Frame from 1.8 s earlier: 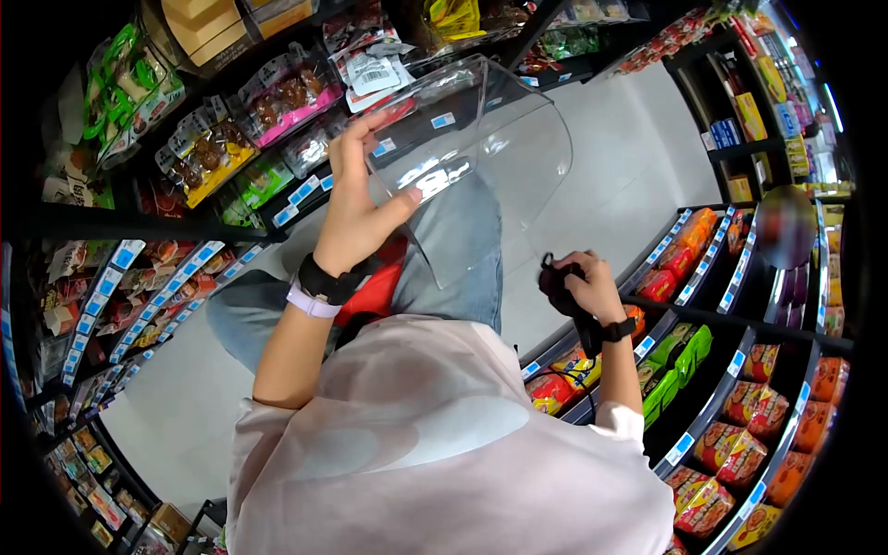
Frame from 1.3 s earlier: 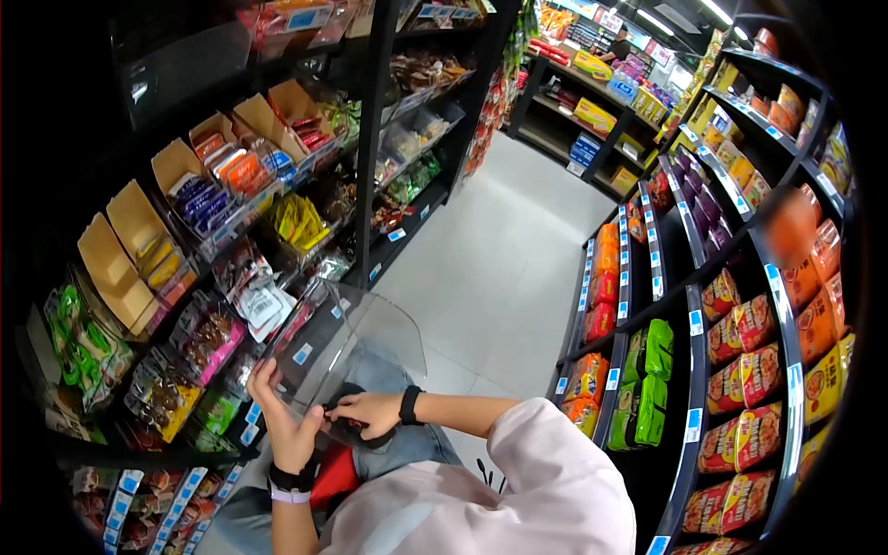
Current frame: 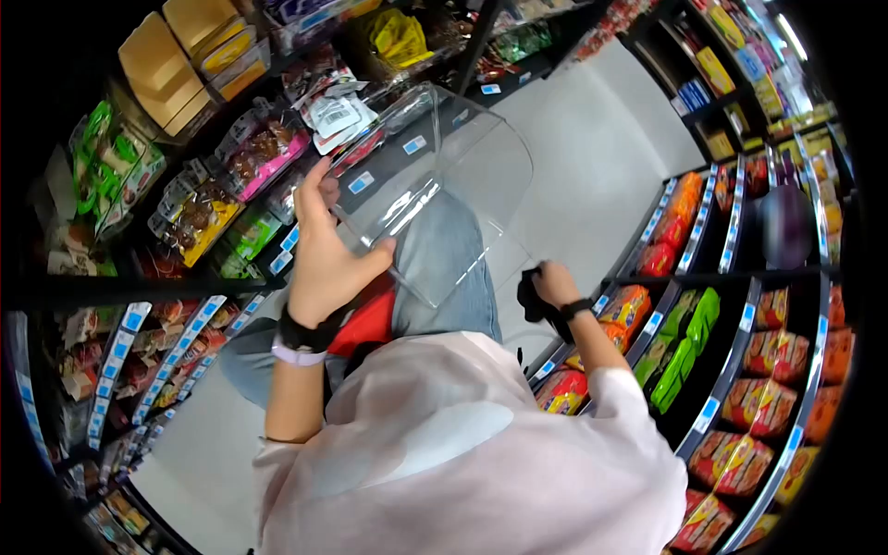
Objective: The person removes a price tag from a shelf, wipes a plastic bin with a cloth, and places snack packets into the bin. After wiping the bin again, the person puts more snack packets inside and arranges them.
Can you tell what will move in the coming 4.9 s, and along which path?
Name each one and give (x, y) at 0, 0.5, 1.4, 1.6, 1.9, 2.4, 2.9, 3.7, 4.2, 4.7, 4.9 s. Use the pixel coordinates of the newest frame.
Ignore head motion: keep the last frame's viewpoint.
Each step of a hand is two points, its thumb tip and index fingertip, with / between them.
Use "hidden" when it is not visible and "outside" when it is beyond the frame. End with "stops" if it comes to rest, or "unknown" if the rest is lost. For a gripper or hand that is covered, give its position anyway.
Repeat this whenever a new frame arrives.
clear plastic bin: (430, 191) (353, 236) (295, 219) (288, 223) (302, 203) (273, 223) (263, 208) (346, 83) (281, 140) (266, 208) (196, 297)
maroon and black cloth: (531, 294) (522, 253) (299, 315) (342, 244) (283, 304) (412, 252) (417, 177) (412, 196) (408, 182) (403, 237) (442, 220)
left hand: (384, 238)/(327, 160) (285, 309)/(242, 258) (291, 334)/(213, 292) (275, 340)/(212, 285) (281, 321)/(209, 276) (237, 338)/(174, 292) (199, 335)/(144, 286) (237, 318)/(233, 312) (112, 408)/(179, 269) (143, 324)/(136, 269) (147, 317)/(161, 267)
right hand: (532, 269)/(536, 270) (551, 219)/(526, 220) (296, 330)/(277, 295) (355, 257)/(341, 228) (314, 321)/(286, 287) (444, 263)/(429, 245) (433, 176)/(436, 140) (392, 190)/(398, 170) (402, 170)/(426, 152) (402, 222)/(411, 203) (438, 213)/(452, 189)

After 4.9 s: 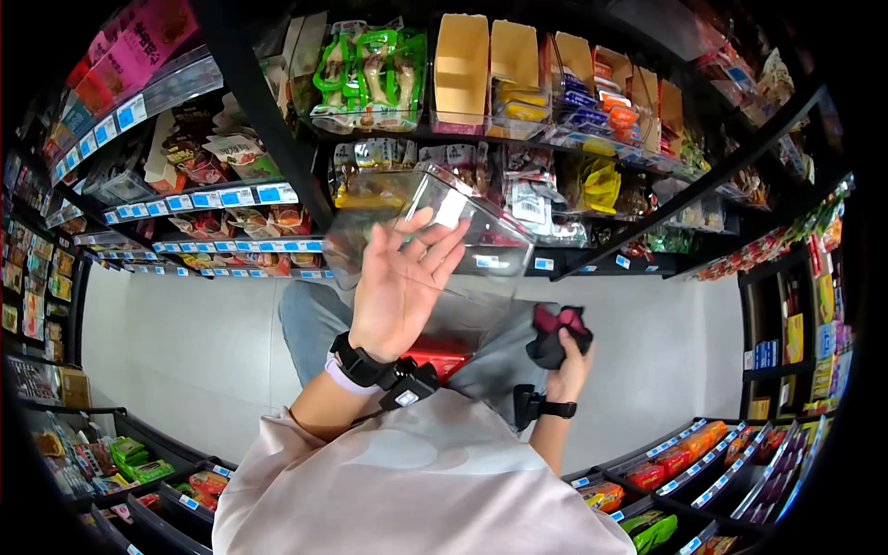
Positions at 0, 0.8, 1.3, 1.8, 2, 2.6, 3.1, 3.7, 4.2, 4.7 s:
clear plastic bin: (430, 250) (428, 264) (433, 265) (432, 286) (459, 284) (461, 307) (468, 300) (480, 314) (485, 311) (490, 310)
maroon and black cloth: (558, 334) (483, 280) (476, 286) (549, 275) (453, 326) (491, 294) (584, 334) (475, 315) (515, 259) (530, 252)
left hand: (369, 220)/(424, 208) (382, 239)/(433, 238) (409, 245)/(452, 252) (430, 332)/(443, 345) (433, 368)/(459, 349) (461, 391)/(455, 387) (465, 384)/(451, 380) (472, 430)/(478, 421) (476, 420)/(483, 416) (477, 420)/(488, 411)
right hand: (560, 328)/(578, 319) (464, 320)/(454, 272) (470, 329)/(456, 269) (537, 334)/(540, 273) (486, 384)/(430, 358) (517, 339)/(485, 309) (598, 353)/(592, 329) (496, 355)/(440, 322) (533, 305)/(505, 266) (532, 278)/(528, 246)

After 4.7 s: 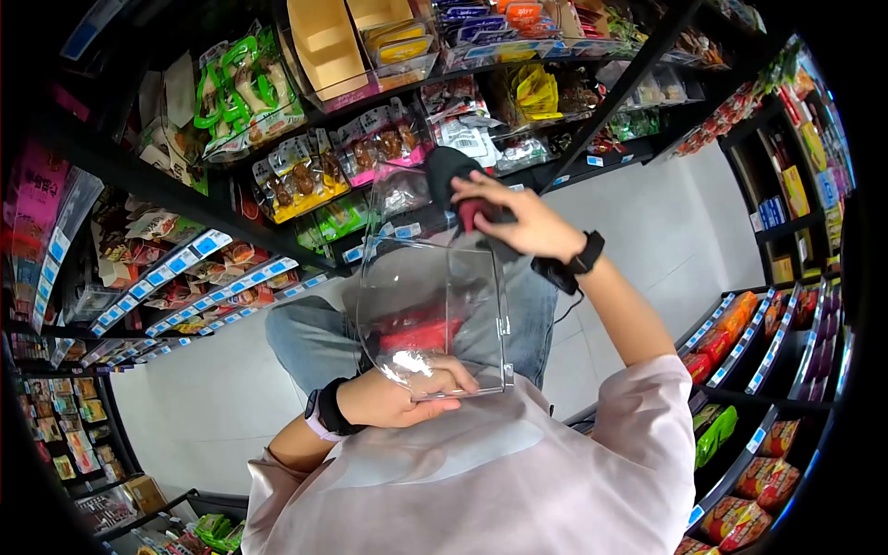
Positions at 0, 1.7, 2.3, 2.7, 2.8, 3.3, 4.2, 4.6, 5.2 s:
clear plastic bin: (433, 282) (466, 269) (440, 233) (433, 251) (429, 252) (419, 297) (448, 328) (477, 280) (558, 277)
maroon and black cloth: (465, 197) (482, 241) (519, 197) (596, 207) (553, 248) (458, 231) (497, 294) (551, 250) (589, 313)
left hand: (458, 406)/(469, 391) (388, 350)/(391, 294) (346, 230)/(373, 251) (345, 295)/(359, 302) (355, 293)/(364, 300) (368, 342)/(380, 341) (365, 393)/(374, 392) (374, 357)/(385, 354) (467, 276)/(486, 289)
right hand: (477, 224)/(460, 192) (507, 230)/(494, 217) (538, 201)/(551, 170) (599, 236)/(623, 182) (536, 305)/(537, 247) (458, 267)/(447, 222) (513, 274)/(496, 282) (575, 239)/(556, 228) (568, 325)/(588, 307)

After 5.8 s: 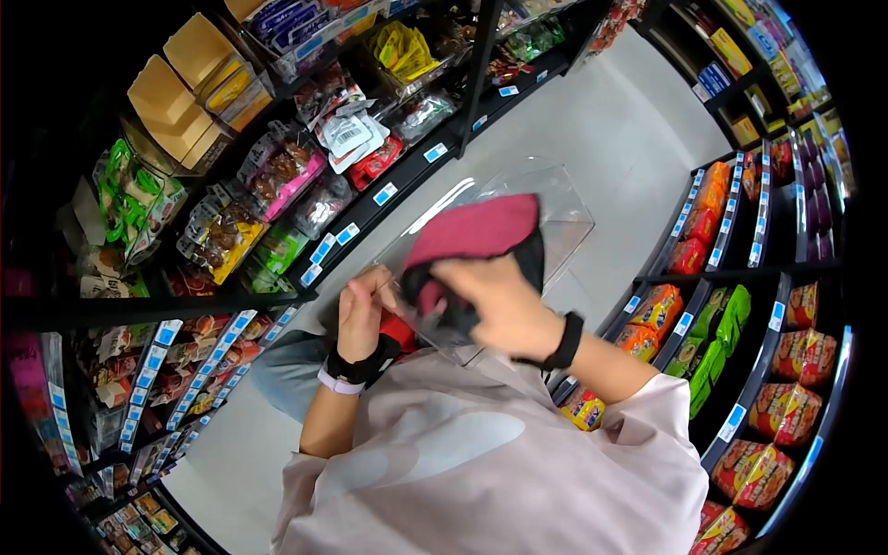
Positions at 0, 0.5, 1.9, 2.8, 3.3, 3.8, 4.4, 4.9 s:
clear plastic bin: (488, 257) (484, 247) (431, 234) (322, 193) (299, 203) (278, 211) (261, 233) (198, 232)
maroon and black cloth: (475, 257) (474, 254) (520, 208) (352, 243) (296, 272) (284, 287) (245, 146) (301, 292)
left hand: (350, 271)/(386, 303) (350, 298)/(408, 282) (325, 249)/(329, 279) (234, 300)/(261, 321) (231, 315)/(245, 301) (205, 332)/(229, 343) (203, 362)/(227, 374) (184, 360)/(211, 371)
right hand: (473, 307)/(440, 269) (461, 316)/(427, 270) (536, 181)/(519, 182) (373, 313)/(312, 263) (346, 358)/(261, 322) (354, 357)/(292, 327) (237, 178)/(227, 98) (332, 348)/(311, 306)

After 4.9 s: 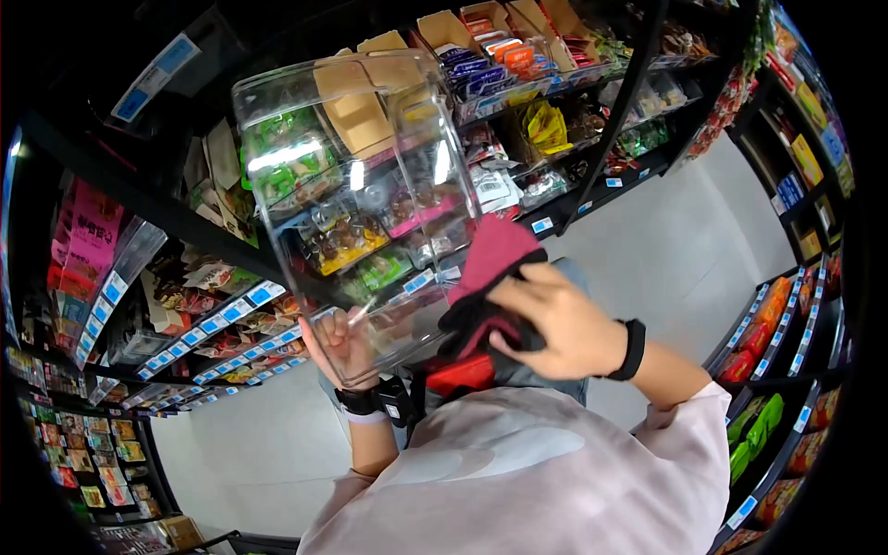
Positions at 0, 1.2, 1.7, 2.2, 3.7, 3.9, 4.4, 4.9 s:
clear plastic bin: (364, 215) (389, 219) (358, 224) (402, 254) (408, 225) (414, 226) (404, 253) (529, 238)
maroon and black cloth: (493, 284) (420, 200) (502, 283) (549, 258) (511, 283) (516, 287) (527, 311) (650, 294)
left hand: (299, 318)/(322, 338) (299, 331)/(320, 306) (283, 344)/(296, 322) (342, 396)/(336, 408) (476, 390)/(328, 303) (480, 395)/(329, 304) (478, 402)/(333, 328) (528, 359)/(458, 276)
right hand: (500, 334)/(497, 297) (424, 293)/(377, 229) (513, 308)/(506, 290) (629, 208)/(577, 196) (512, 280)/(535, 240) (509, 288)/(534, 248) (531, 303)/(546, 268) (649, 318)/(651, 265)

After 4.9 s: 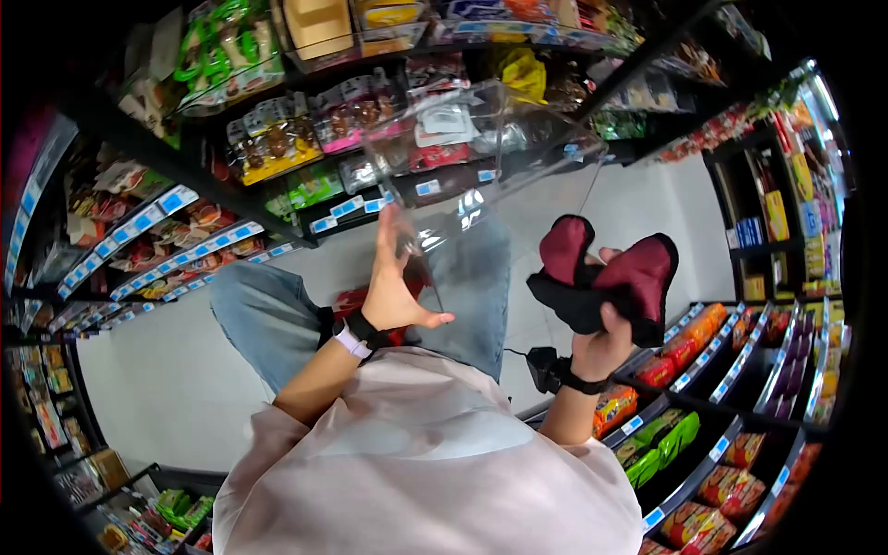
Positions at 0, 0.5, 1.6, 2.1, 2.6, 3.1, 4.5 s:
clear plastic bin: (479, 180) (524, 214) (532, 226) (541, 231) (532, 216) (523, 219) (511, 231)
maroon and black cloth: (608, 282) (496, 267) (487, 279) (497, 284) (580, 312) (577, 275) (484, 244)
left hand: (449, 317)/(386, 206) (462, 320)/(440, 210) (478, 315)/(463, 203) (490, 318)/(482, 210) (481, 311)/(463, 200) (460, 296)/(433, 180) (453, 274)/(436, 204)
right hand: (601, 308)/(615, 250) (492, 285)/(500, 250) (478, 286)/(477, 258) (499, 289)/(503, 272) (600, 299)/(598, 295) (585, 253)/(591, 250) (491, 258)/(486, 235)

